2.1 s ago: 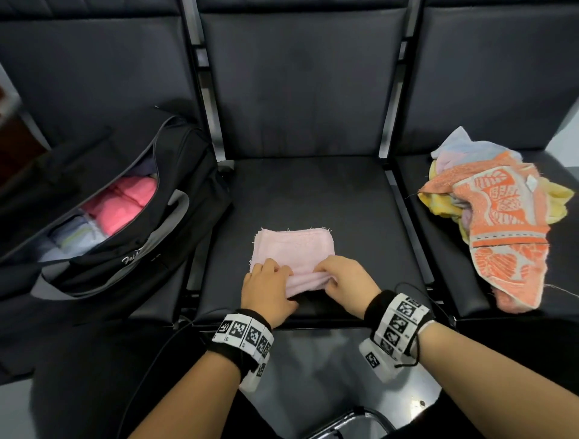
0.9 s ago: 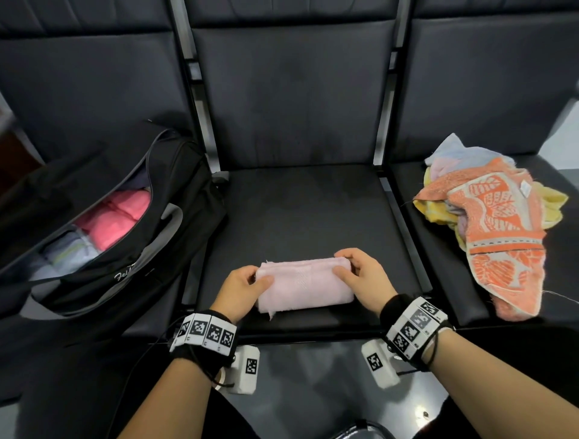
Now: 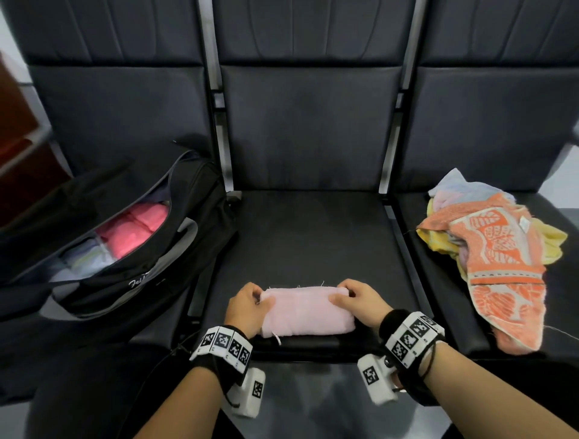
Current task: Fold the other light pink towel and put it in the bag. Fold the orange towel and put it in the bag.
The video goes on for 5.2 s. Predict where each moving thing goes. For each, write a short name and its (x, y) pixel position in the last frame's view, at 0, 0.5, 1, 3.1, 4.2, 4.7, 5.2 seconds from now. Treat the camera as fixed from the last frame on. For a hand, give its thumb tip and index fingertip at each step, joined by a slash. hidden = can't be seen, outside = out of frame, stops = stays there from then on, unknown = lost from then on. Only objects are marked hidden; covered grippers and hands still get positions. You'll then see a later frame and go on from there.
light pink towel: (307, 310) (314, 298) (266, 262) (167, 191) (184, 184) (175, 194) (175, 194)
orange patterned towel: (499, 262) (499, 262) (499, 262) (499, 262) (499, 262) (499, 262) (437, 259)
left hand: (271, 299)/(264, 298) (317, 312)/(320, 283) (261, 252)/(261, 235) (150, 186)/(145, 184) (176, 181)/(178, 174) (366, 201)/(376, 196) (445, 236)/(455, 227)
right hand: (331, 298)/(338, 301) (316, 286)/(312, 273) (263, 239)/(269, 208) (167, 116)/(158, 116) (213, 155)/(209, 144) (426, 203)/(422, 190) (483, 248)/(491, 233)

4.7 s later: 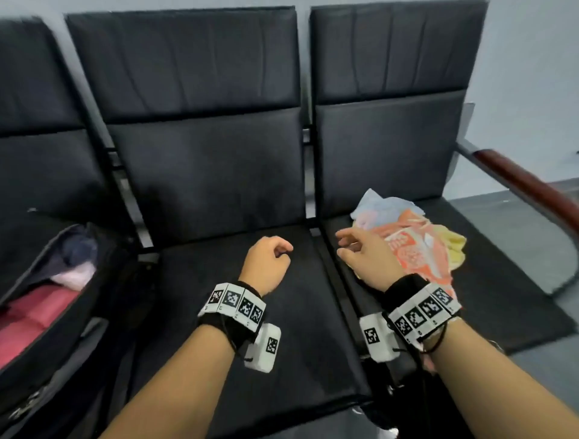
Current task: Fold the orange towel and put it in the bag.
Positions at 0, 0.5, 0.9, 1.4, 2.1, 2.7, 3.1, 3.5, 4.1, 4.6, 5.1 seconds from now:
orange patterned towel: (416, 252) (411, 256) (417, 256) (446, 281) (464, 244) (298, 348) (250, 399) (239, 369) (248, 373) (238, 396) (243, 407)
left hand: (284, 257)/(293, 250) (367, 270)/(375, 258) (387, 259)/(393, 242) (429, 242)/(431, 244) (366, 251)/(375, 257) (240, 287)/(248, 288) (245, 362)/(250, 365) (160, 386)/(175, 381) (165, 369)/(177, 368) (217, 375)/(228, 375) (224, 383)/(228, 376)
right hand: (339, 251)/(335, 237) (402, 274)/(407, 257) (400, 282)/(393, 281) (432, 242)/(420, 231) (556, 181)/(561, 177) (387, 266)/(383, 260) (262, 352)/(257, 360) (293, 309)/(284, 313) (298, 337)/(298, 318) (253, 385)/(238, 378) (226, 380)/(230, 383)

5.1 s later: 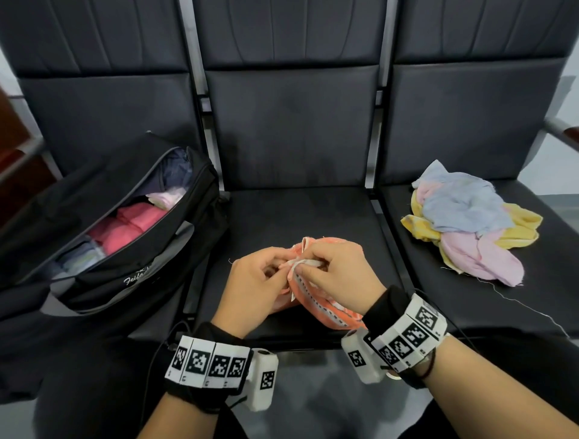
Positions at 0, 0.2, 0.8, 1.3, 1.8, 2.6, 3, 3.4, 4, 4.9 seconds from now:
orange patterned towel: (309, 288) (310, 289) (311, 285) (274, 264) (264, 233) (294, 227) (295, 178) (302, 257) (302, 301) (300, 297)
left hand: (296, 265)/(301, 260) (295, 268)/(308, 262) (283, 263)/(293, 254) (199, 189)/(212, 178) (141, 171)/(149, 156) (150, 161)/(163, 154) (162, 131)/(169, 124) (197, 247)/(204, 248) (219, 283)/(223, 282) (236, 297)/(236, 297)
right hand: (298, 265)/(300, 270) (295, 264)/(298, 272) (303, 275)/(317, 285) (341, 289)/(353, 282) (366, 197)/(365, 190) (408, 145)/(407, 134) (415, 109)/(410, 112) (389, 238)/(393, 245) (367, 259)/(364, 259) (359, 284)/(366, 286)

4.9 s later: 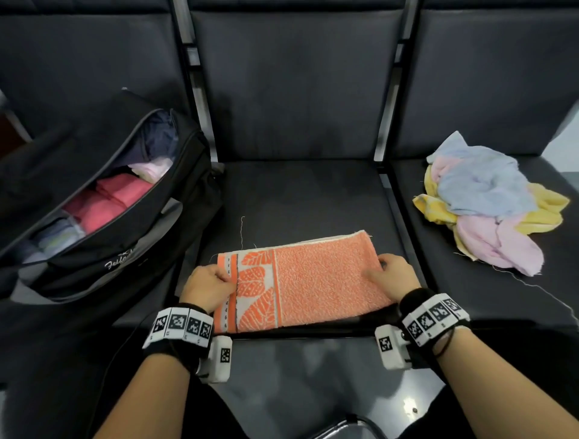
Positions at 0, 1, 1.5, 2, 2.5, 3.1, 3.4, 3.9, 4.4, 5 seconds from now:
orange patterned towel: (300, 283) (288, 275) (275, 275) (276, 273) (275, 269) (280, 266) (295, 276) (298, 282) (296, 290) (304, 282)
left hand: (231, 282)/(231, 283) (257, 258)/(266, 261) (250, 278)/(254, 256) (250, 281)/(265, 267) (271, 308)/(278, 281) (251, 295)/(262, 285) (262, 279)/(262, 276) (262, 269)/(259, 279) (258, 279)/(253, 278) (298, 294)/(306, 252)
right hand: (365, 271)/(372, 273) (300, 254)/(300, 258) (296, 280)/(285, 265) (301, 319)/(281, 301) (309, 293)/(288, 281) (313, 288)/(308, 281) (329, 271)/(329, 266) (327, 268)/(330, 256) (321, 277)/(326, 275) (315, 268)/(313, 252)

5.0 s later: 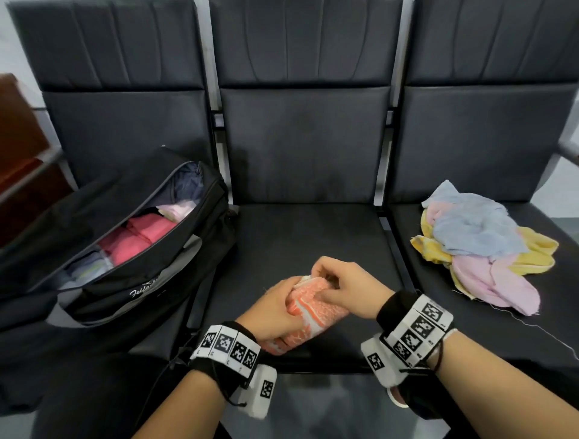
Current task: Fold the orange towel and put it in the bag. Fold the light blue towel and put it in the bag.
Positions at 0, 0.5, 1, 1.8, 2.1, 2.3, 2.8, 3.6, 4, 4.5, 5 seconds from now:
orange patterned towel: (308, 310) (259, 256) (175, 217) (153, 235) (148, 223) (167, 230) (166, 223) hidden hidden hidden (161, 222)
light blue towel: (473, 224) (473, 224) (473, 224) (473, 224) (473, 224) (473, 224) (473, 224) (473, 224) (477, 223) (490, 210) (418, 239)
left hand: (302, 322)/(311, 283) (254, 247)/(255, 238) (157, 206)/(167, 204) (139, 231)/(152, 234) (138, 223)/(143, 220) (159, 225)/(164, 229) (162, 225)/(164, 223) (415, 244)/(423, 236) (430, 250)/(439, 242) (475, 246)/(478, 214) (403, 242)/(409, 225)
right hand: (318, 297)/(316, 282) (268, 240)/(272, 218) (170, 214)/(171, 184) (148, 224)/(155, 209) (159, 218)/(152, 203) (175, 225)/(170, 217) (176, 230)/(169, 215) (467, 253)/(460, 237) (470, 254)/(464, 240) (476, 230)/(474, 224) (441, 266)/(448, 245)

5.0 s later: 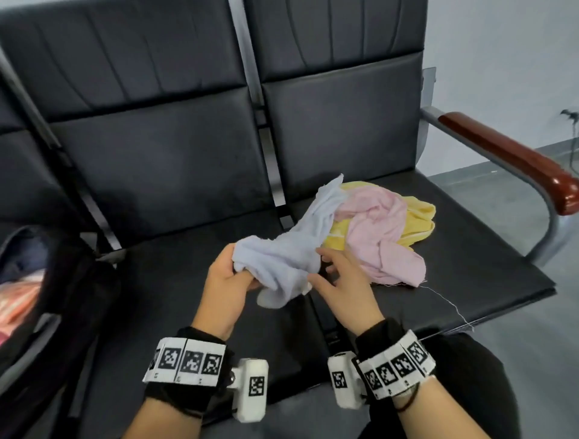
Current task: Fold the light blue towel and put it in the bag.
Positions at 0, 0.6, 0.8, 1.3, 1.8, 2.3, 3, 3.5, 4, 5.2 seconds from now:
light blue towel: (289, 249) (168, 347) (154, 352) (157, 382) (144, 386) (141, 382) (117, 366) (124, 405) (71, 378) (135, 369)
left hand: (260, 264)/(263, 245) (111, 349)/(121, 335) (105, 360)/(112, 331) (156, 351)/(159, 360) (145, 358)/(144, 338) (110, 338)/(112, 349) outside (127, 349)/(123, 352) outside (76, 333)/(70, 337)
right hand: (310, 275)/(313, 250) (194, 345)/(189, 351) (204, 312)/(201, 321) (172, 359)/(162, 341) (165, 338)/(165, 345) (153, 387)/(157, 389) (231, 277)/(227, 282) (131, 352)/(133, 333) (227, 313)/(247, 317) (240, 343)/(243, 348)

